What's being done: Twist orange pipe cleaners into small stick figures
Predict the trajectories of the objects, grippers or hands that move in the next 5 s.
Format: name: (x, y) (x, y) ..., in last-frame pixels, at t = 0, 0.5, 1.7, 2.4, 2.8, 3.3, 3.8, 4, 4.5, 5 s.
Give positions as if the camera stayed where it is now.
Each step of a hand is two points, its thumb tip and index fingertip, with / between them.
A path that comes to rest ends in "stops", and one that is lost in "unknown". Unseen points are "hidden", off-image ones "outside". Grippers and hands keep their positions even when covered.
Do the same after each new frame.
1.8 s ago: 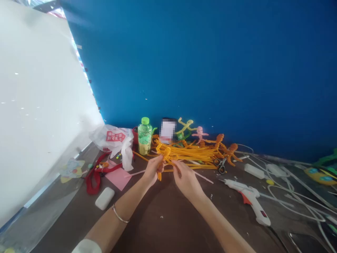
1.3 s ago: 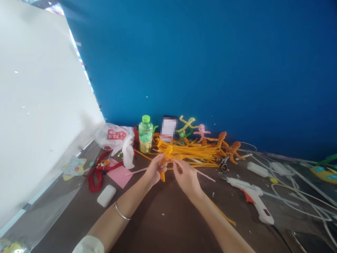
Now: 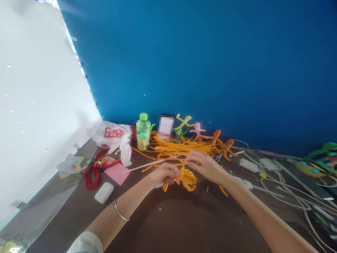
orange pipe cleaner stick figure with long tail: (184, 176) (185, 172) (170, 155) (174, 158) (177, 165) (179, 164) stops
left hand: (180, 174)/(177, 176) (181, 171)/(180, 175) (167, 154)/(166, 157) (171, 158)/(172, 158) (175, 165)/(178, 164) (176, 167)/(178, 168) (179, 168)/(176, 172) (179, 167)/(177, 172) (178, 167)/(178, 169) (178, 168)/(177, 171)
right hand: (187, 161)/(186, 164) (194, 161)/(188, 164) (170, 158)/(167, 160) (177, 161)/(176, 161) (179, 166)/(179, 165) (180, 167)/(177, 162) (180, 168)/(180, 166) (181, 168)/(180, 167) (181, 167)/(179, 165) (183, 168)/(182, 168)

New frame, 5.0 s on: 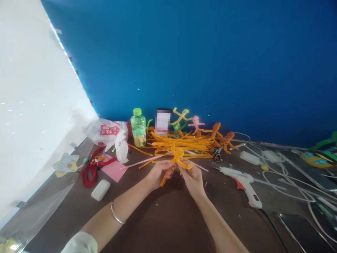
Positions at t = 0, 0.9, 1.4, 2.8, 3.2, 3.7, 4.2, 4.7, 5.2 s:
orange pipe cleaner stick figure with long tail: (177, 157) (178, 160) (180, 167) (174, 157) (178, 163) (181, 167) (183, 164) (180, 161) (180, 163)
left hand: (174, 164)/(173, 167) (174, 163)/(174, 165) (175, 171)/(173, 173) (171, 160)/(173, 159) (174, 166)/(174, 166) (177, 168)/(177, 173) (179, 172)/(179, 163) (178, 164)/(178, 165) (177, 169)/(177, 168)
right hand: (179, 164)/(178, 163) (177, 165)/(177, 164) (180, 171)/(179, 171) (175, 166)/(174, 162) (177, 168)/(174, 164) (180, 171)/(178, 168) (182, 167)/(182, 171) (181, 168)/(179, 166) (181, 169)/(179, 166)

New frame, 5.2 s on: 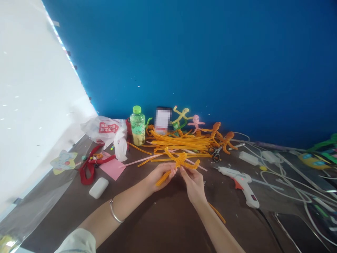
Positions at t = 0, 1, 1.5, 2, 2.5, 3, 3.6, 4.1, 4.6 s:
orange pipe cleaner stick figure with long tail: (180, 162) (182, 162) (178, 158) (178, 161) (177, 162) (181, 168) (183, 168) stops
left hand: (176, 168)/(176, 167) (176, 169)/(179, 171) (176, 165)/(174, 168) (175, 163)/(173, 168) (174, 164)/(172, 167) (177, 170)/(173, 172) (178, 170)/(177, 174) (179, 173)/(178, 174) (180, 171)/(179, 169)
right hand: (180, 168)/(178, 165) (180, 167)/(177, 165) (180, 167)/(177, 164) (180, 167)/(178, 169) (178, 170)/(179, 168) (182, 171)/(181, 170) (179, 174)/(180, 172) (180, 174)/(179, 170) (179, 173)/(181, 172)

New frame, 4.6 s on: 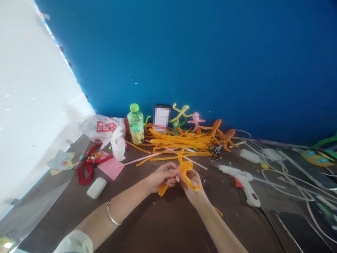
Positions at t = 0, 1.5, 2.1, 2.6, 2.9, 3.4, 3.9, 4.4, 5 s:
orange pipe cleaner stick figure with long tail: (183, 169) (184, 169) (185, 170) (176, 158) (176, 158) (180, 164) (185, 163) (181, 161) (177, 158)
left hand: (179, 171)/(178, 168) (182, 176)/(185, 168) (184, 177)/(187, 171) (174, 162)/(174, 165) (174, 166)/(174, 167) (174, 176)/(174, 176) (178, 172)/(177, 168) (175, 167)/(175, 173) (174, 167)/(173, 170)
right hand: (178, 173)/(180, 172) (179, 174)/(180, 173) (179, 174)/(180, 175) (179, 167)/(178, 163) (180, 167)/(180, 167) (180, 173)/(177, 171) (182, 169)/(181, 170) (177, 169)/(177, 168) (179, 168)/(174, 166)

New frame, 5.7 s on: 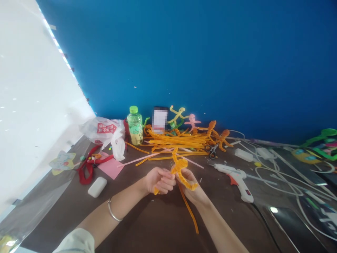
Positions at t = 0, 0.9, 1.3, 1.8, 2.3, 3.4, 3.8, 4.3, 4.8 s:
orange pipe cleaner stick figure with long tail: (178, 167) (178, 160) (178, 161) (184, 159) (179, 158) (178, 160) (179, 159) (178, 157) (179, 163)
left hand: (172, 173)/(165, 176) (174, 165)/(174, 169) (172, 171)/(173, 175) (177, 170)/(174, 164) (172, 166)/(172, 174) (171, 168)/(172, 171) (176, 168)/(173, 169) (173, 165)/(174, 171) (172, 174)/(171, 177)
right hand: (177, 172)/(173, 172) (177, 167)/(176, 165) (178, 169)/(177, 169) (180, 164)/(179, 168) (177, 165)/(175, 165) (177, 167)/(174, 170) (177, 166)/(177, 169) (177, 166)/(174, 166) (175, 171)/(173, 170)

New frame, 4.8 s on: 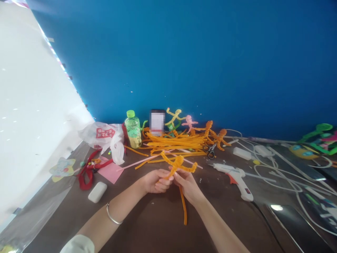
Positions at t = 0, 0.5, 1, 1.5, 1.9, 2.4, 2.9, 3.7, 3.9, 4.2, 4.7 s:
orange pipe cleaner stick figure with long tail: (176, 164) (182, 161) (182, 161) (180, 163) (180, 167) (178, 162) (178, 161) (178, 162) (182, 159) stops
left hand: (170, 175)/(169, 179) (173, 169)/(173, 168) (172, 168)/(171, 177) (171, 174)/(171, 175) (171, 178)/(171, 181) (174, 171)/(176, 174) (171, 170)/(173, 176) (171, 177)/(165, 180) (171, 168)/(173, 173) (172, 170)/(174, 171) (172, 172)/(170, 175)
right hand: (173, 173)/(171, 172) (177, 166)/(175, 169) (176, 167)/(175, 168) (175, 169)/(174, 171) (175, 175)/(172, 174) (175, 168)/(176, 171) (174, 168)/(174, 170) (174, 173)/(172, 172) (176, 168)/(174, 170) (176, 166)/(176, 167) (176, 170)/(174, 169)

